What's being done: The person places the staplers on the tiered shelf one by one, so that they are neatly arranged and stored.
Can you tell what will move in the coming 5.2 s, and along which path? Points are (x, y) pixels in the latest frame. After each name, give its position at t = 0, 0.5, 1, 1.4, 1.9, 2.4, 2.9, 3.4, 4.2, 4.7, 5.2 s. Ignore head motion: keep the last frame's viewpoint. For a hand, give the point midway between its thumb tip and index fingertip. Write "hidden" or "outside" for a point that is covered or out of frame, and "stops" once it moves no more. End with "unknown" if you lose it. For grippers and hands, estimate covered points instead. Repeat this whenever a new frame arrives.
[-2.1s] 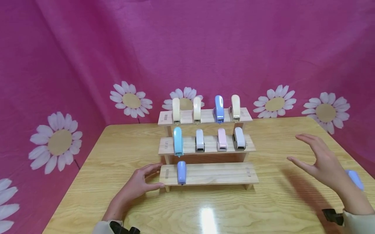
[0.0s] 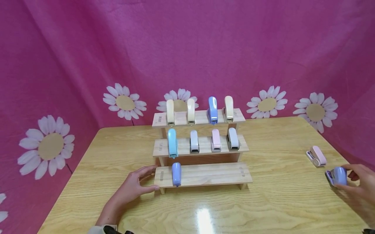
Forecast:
blue mini stapler: (337, 177) (318, 168) (289, 161) (263, 162) (234, 167) (214, 172) (208, 172) (204, 172) stops
right hand: (329, 175) (314, 168) (290, 161) (265, 160) (235, 165) (213, 170) (208, 170) (203, 170) (235, 155) (276, 144) (304, 143)

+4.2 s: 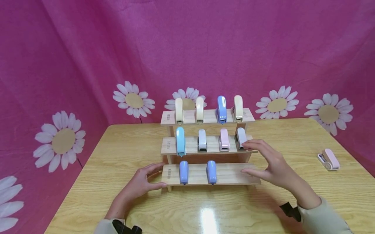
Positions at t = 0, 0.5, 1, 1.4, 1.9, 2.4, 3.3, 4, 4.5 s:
pink mini stapler: (329, 160) (329, 160) (329, 160) (330, 159) (330, 159) (330, 161) (328, 164) (297, 158) (272, 164)
right hand: (243, 156) (286, 146) (316, 146) (323, 155) (323, 159) (323, 160) (322, 162) (295, 159) (269, 163)

